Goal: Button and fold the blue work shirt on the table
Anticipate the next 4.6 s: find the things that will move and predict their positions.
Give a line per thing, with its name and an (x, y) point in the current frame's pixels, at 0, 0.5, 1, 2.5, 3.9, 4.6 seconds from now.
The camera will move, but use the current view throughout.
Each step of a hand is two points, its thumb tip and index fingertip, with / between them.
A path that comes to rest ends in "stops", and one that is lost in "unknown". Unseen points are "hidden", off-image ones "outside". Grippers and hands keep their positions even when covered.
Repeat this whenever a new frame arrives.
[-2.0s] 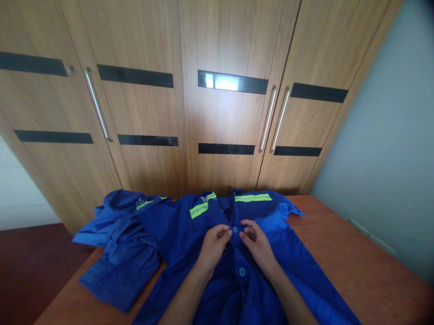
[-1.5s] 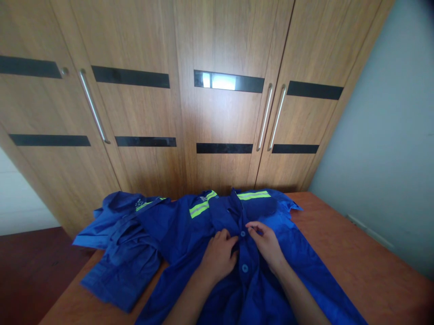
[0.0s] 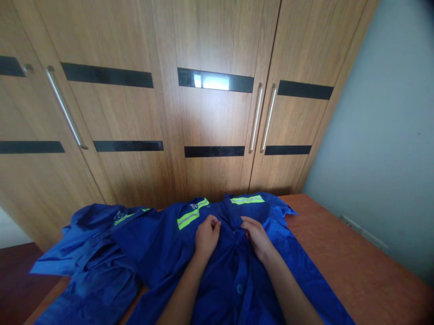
left hand: (219, 223)/(219, 225) (227, 217)/(227, 218) (225, 227)/(227, 226) (225, 224)/(227, 225) (227, 231)/(230, 228) (220, 228)/(227, 223)
right hand: (241, 225)/(234, 222) (227, 230)/(228, 231) (234, 225)/(233, 223) (231, 231)/(226, 225) (230, 226)/(233, 230) (229, 242)/(230, 244)

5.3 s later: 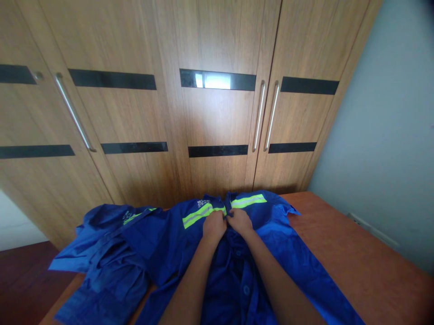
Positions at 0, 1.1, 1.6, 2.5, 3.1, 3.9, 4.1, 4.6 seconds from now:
blue work shirt with reflective stripe: (237, 264) (238, 272) (237, 280) (238, 281) (236, 283) (236, 285) stops
left hand: (224, 220)/(224, 219) (232, 251)/(230, 256) (227, 249)/(227, 251) (226, 243)/(227, 239) (225, 243)/(226, 239) (227, 250)/(233, 247) (228, 249)/(232, 248) (233, 257)/(237, 251)
right hand: (229, 217)/(228, 212) (237, 212)/(234, 206) (236, 252)/(230, 243) (241, 249)/(238, 240) (234, 255)/(229, 245) (234, 256)/(230, 242) (238, 248)/(232, 247) (239, 255)/(234, 250)

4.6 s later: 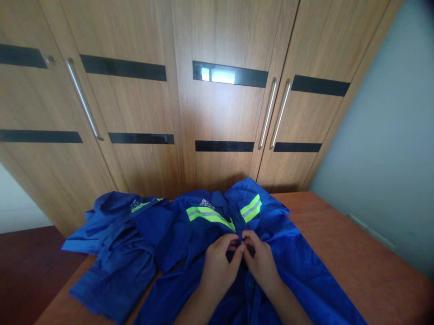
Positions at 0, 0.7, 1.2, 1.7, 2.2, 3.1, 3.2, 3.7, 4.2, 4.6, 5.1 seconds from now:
blue work shirt with reflective stripe: (243, 274) (242, 273) (243, 273) (243, 269) (243, 265) stops
left hand: (239, 247)/(243, 241) (235, 242)/(238, 243) (235, 244)/(241, 247) (227, 221)/(235, 218) (231, 205)/(229, 204) (234, 206)/(232, 205) (235, 206)/(233, 206) (240, 216)/(237, 216) (226, 203)/(225, 203) (234, 209)/(234, 210) (231, 211)/(234, 210)
right hand: (243, 246)/(239, 241) (240, 240)/(241, 244) (245, 225)/(245, 232) (238, 216)/(238, 214) (249, 210)/(246, 206) (248, 210)/(246, 205) (248, 210)/(246, 205) (248, 209)/(246, 205) (246, 211)/(244, 206) (242, 215)/(237, 209) (239, 215)/(236, 209)

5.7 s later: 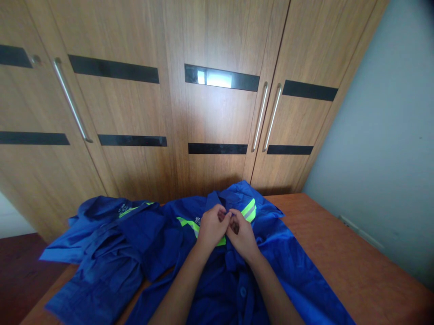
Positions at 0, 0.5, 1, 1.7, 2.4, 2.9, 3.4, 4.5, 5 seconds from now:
blue work shirt with reflective stripe: (235, 274) (236, 274) (236, 274) (234, 273) (237, 269) (238, 263) (237, 252) (237, 266) (248, 284)
left hand: (228, 214)/(227, 215) (227, 216)/(230, 218) (226, 221)/(228, 222) (221, 227)/(223, 229) (224, 185)/(214, 186) (209, 162)/(209, 155) (215, 135)/(217, 134) (182, 203)/(185, 204) (186, 233)/(191, 233)
right hand: (227, 226)/(226, 212) (233, 216)/(231, 218) (233, 217)/(233, 222) (229, 206)/(228, 202) (253, 183)/(249, 178) (261, 172)/(256, 170) (246, 146)/(241, 144) (277, 212)/(275, 215) (295, 233)/(294, 238)

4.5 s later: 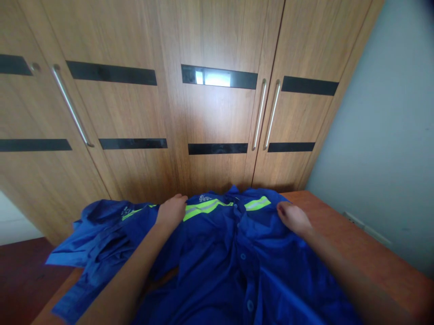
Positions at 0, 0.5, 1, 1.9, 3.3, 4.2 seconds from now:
blue work shirt with reflective stripe: (241, 266) (252, 284) (250, 281) (251, 274) (244, 253) (241, 255)
left hand: (184, 205)/(186, 205) (188, 235)/(193, 234) (205, 222)/(203, 222) (198, 220)/(195, 227) (187, 181)/(184, 187) (181, 188)/(185, 186)
right hand: (279, 210)/(278, 213) (298, 231)/(298, 236) unknown

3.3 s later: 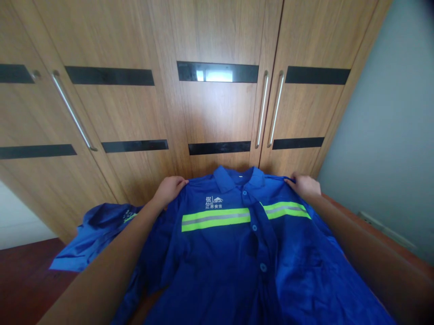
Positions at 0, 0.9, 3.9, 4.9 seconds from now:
blue work shirt with reflective stripe: (250, 258) (247, 259) (245, 271) (244, 268)
left hand: (189, 182)/(186, 189) (183, 189)/(187, 187) (164, 284)/(159, 291) (170, 235)/(164, 224)
right hand: (287, 179)/(292, 181) (289, 184)/(288, 183) (301, 219)/(302, 224) (306, 214)/(303, 219)

